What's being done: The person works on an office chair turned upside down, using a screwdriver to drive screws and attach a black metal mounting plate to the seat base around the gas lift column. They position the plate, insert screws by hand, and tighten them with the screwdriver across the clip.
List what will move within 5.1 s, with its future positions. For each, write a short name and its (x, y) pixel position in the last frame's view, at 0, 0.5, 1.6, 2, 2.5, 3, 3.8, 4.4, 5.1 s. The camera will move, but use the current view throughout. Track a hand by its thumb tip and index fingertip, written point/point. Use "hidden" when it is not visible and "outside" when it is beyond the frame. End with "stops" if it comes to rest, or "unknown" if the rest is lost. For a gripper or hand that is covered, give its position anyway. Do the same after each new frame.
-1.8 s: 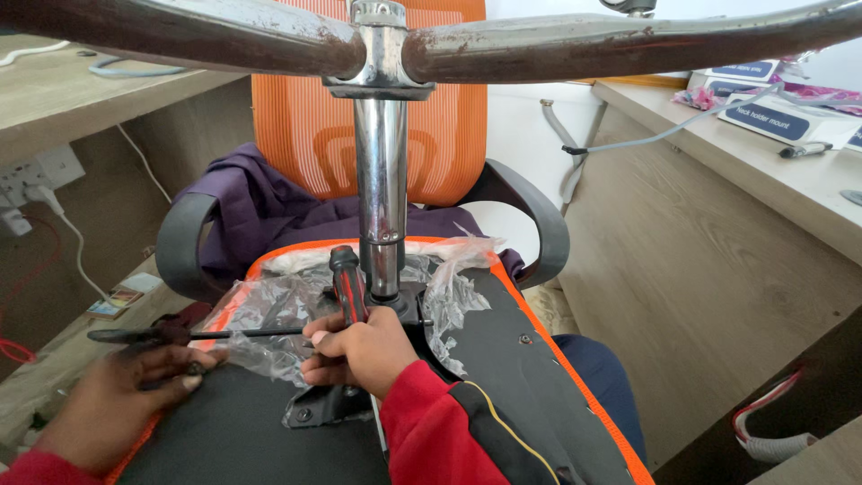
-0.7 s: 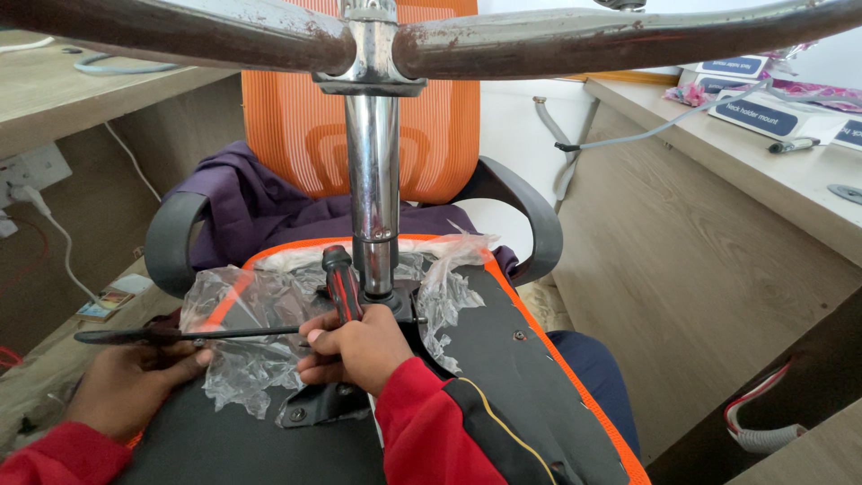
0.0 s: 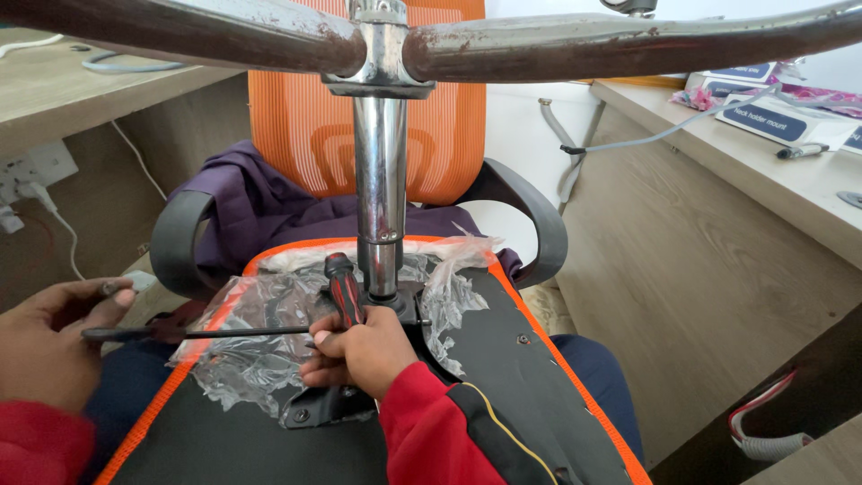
left hand: (125, 298)/(116, 297) (172, 335)/(192, 302) (196, 338)/(201, 321) (207, 348)/(208, 327) (219, 348)/(207, 335) (221, 345)/(217, 333) (228, 348)/(215, 342) (233, 347)/(219, 338) (211, 348)/(197, 325)

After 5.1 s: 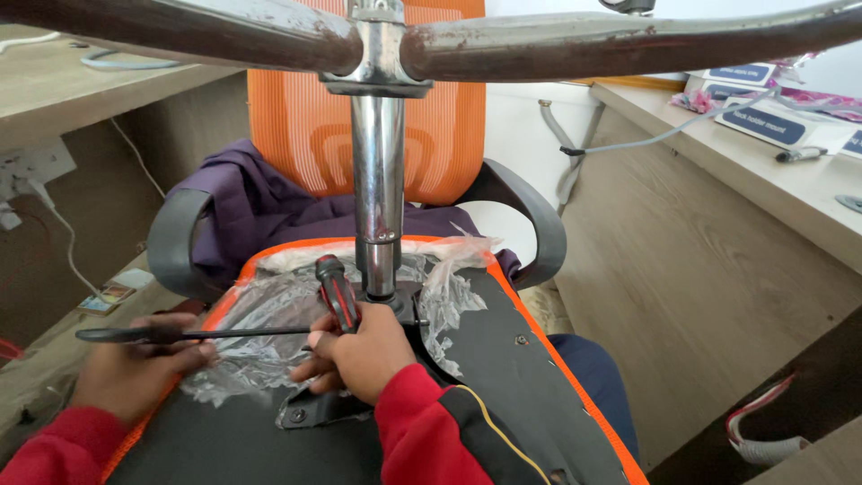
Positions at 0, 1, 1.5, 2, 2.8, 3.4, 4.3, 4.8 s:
red and black screwdriver: (347, 326) (395, 333) (375, 364) (364, 375) (370, 366) (369, 366) (467, 301) (468, 299)
small black screw: hidden (356, 357) (342, 367) hidden hidden hidden hidden (370, 367)
left hand: (206, 350)/(192, 327) (360, 368)/(375, 354) (351, 375)/(367, 363) (340, 363)/(350, 363) (348, 368)/(358, 381) (344, 361)/(351, 358) (355, 370)/(373, 349) (360, 372)/(382, 350)
right hand: (315, 336)/(316, 333) (368, 349)/(396, 336) (356, 386)/(350, 357) (355, 396)/(342, 361) (354, 391)/(341, 362) (352, 389)/(341, 351) (442, 299)/(434, 291) (455, 283)/(446, 286)

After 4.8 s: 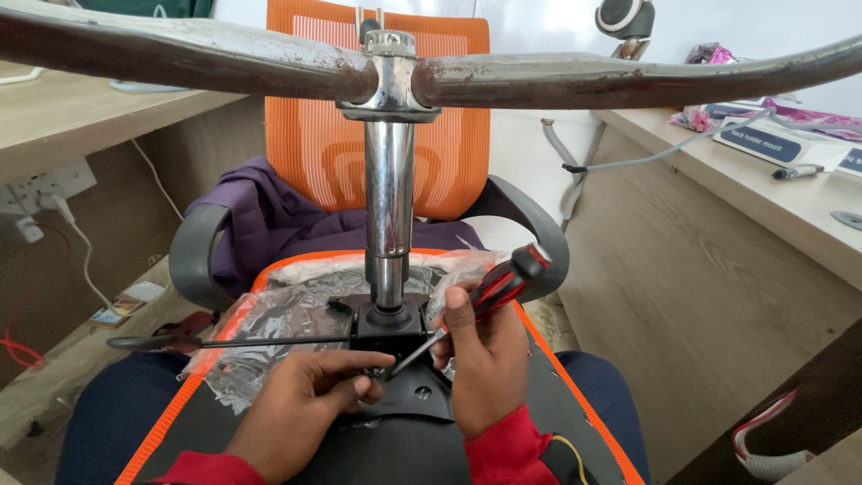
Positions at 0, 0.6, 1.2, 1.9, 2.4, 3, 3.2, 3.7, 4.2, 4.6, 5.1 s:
red and black screwdriver: (471, 307) (479, 308) (477, 302) (460, 295) (453, 286) (450, 289) (452, 281) (448, 278) stops
small black screw: (377, 373) (373, 376) (366, 374) (361, 366) (373, 384) (368, 379) (368, 374) (370, 373) (369, 376) stops
left hand: (368, 378)/(389, 357) (369, 382)/(388, 365) (369, 382)/(382, 363) (369, 377)/(373, 354) (382, 396)/(388, 377) (375, 394)/(376, 333) (378, 390)/(384, 322) (378, 388)/(385, 346) (385, 391)/(382, 358) (385, 397)/(380, 352) (387, 398)/(382, 358)
right hand: (459, 291)/(451, 295) (467, 286)/(458, 292) (462, 287)/(459, 289) (416, 330)/(422, 315) (403, 331)/(419, 332) (405, 339)/(408, 311) (401, 332)/(416, 314) (398, 336)/(410, 314) (396, 337)/(409, 317) (395, 338)/(406, 324) (395, 340)/(407, 328)

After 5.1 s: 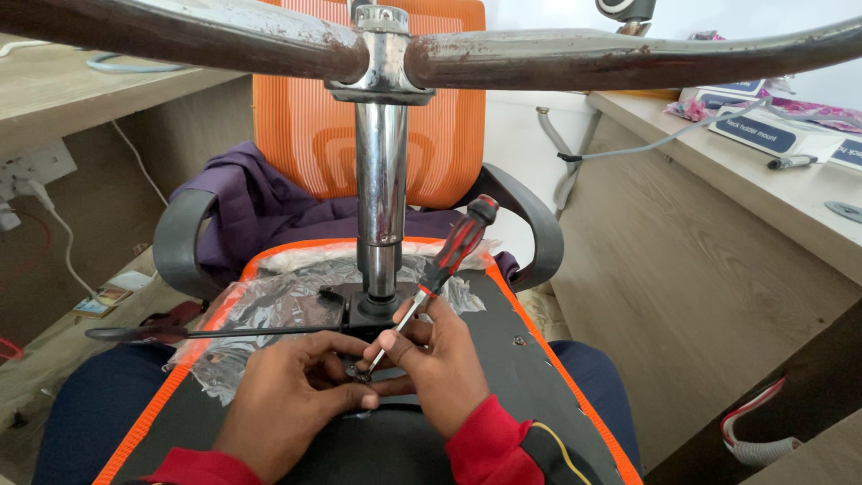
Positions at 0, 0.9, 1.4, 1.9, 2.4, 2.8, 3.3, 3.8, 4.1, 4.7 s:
red and black screwdriver: (438, 275) (444, 273) (487, 272) (504, 259) (526, 270) (480, 282) (433, 284) (460, 294) (456, 298) (475, 293)
small black screw: (356, 373) (363, 377) (348, 373) hidden hidden hidden (337, 369) (345, 384) (343, 378) (343, 386)
left hand: (377, 393)/(372, 351) (362, 370)/(371, 354) (360, 383)/(387, 351) (336, 419)/(362, 385) (297, 420)/(311, 399) (292, 424)/(307, 400) (350, 384)/(358, 347) (355, 389)/(372, 365) (353, 382)/(368, 361) (354, 389)/(367, 373)
right hand: (386, 333)/(398, 320) (398, 327)/(410, 313) (433, 307)/(447, 284) (448, 291)/(464, 275) (466, 294)/(479, 283) (430, 325)/(444, 306) (371, 342)/(389, 322) (428, 352)/(438, 325) (439, 357)/(454, 326) (445, 356)/(469, 335)

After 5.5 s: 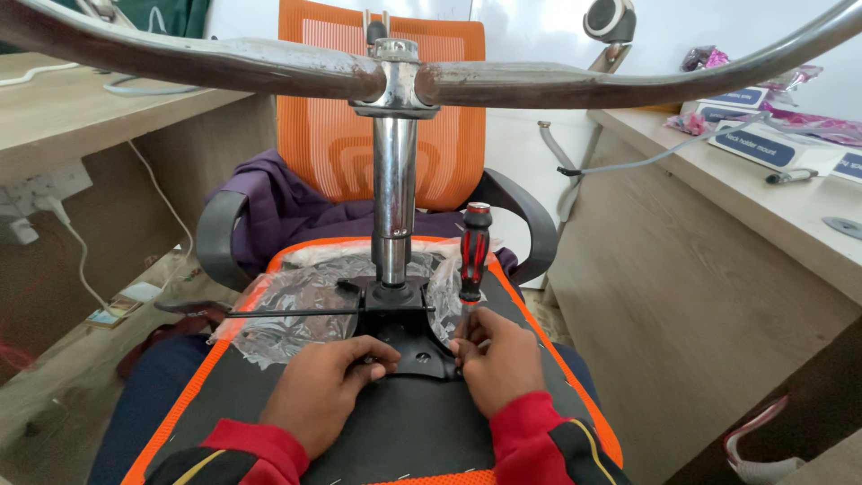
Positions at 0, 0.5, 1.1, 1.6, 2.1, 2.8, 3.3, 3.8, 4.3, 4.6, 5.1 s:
right hand: (452, 343)/(463, 338) (459, 344)/(475, 287) (468, 306)/(480, 286) (457, 294)/(468, 298) (470, 297)/(464, 298) (449, 340)/(457, 332) (468, 338)/(492, 281) (463, 335)/(480, 277) (455, 280)/(468, 252) (468, 271)/(464, 247) (475, 219)/(474, 220)

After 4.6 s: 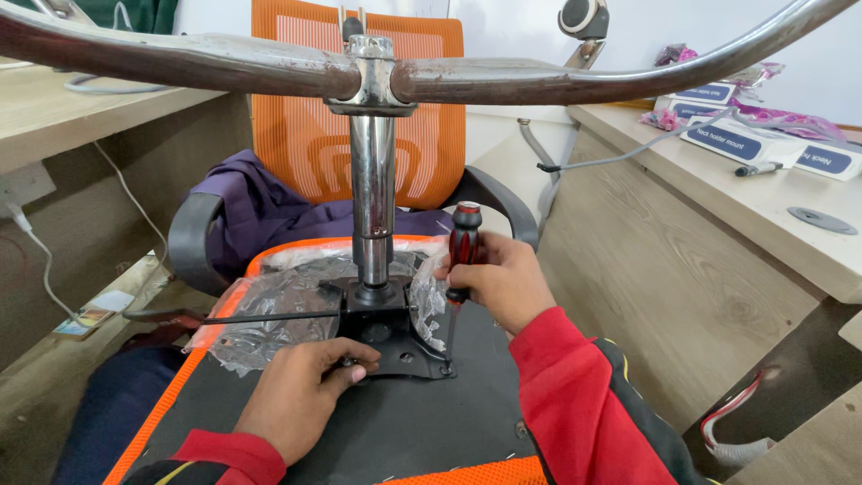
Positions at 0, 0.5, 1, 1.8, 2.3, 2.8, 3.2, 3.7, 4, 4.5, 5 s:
red and black screwdriver: (458, 284) (462, 280) (451, 283) (475, 284) (490, 292) (467, 288) (463, 285) (457, 280) (466, 289) (469, 283) (476, 284)
right hand: (451, 269)/(446, 245) (457, 216)/(456, 217) (416, 217)/(447, 242) (469, 224)/(473, 209) (512, 202)/(512, 235) (471, 204)/(466, 219) (499, 189)/(464, 230) (433, 226)/(441, 239) (443, 319)/(461, 309) (438, 353)/(462, 323) (447, 348)/(443, 330)

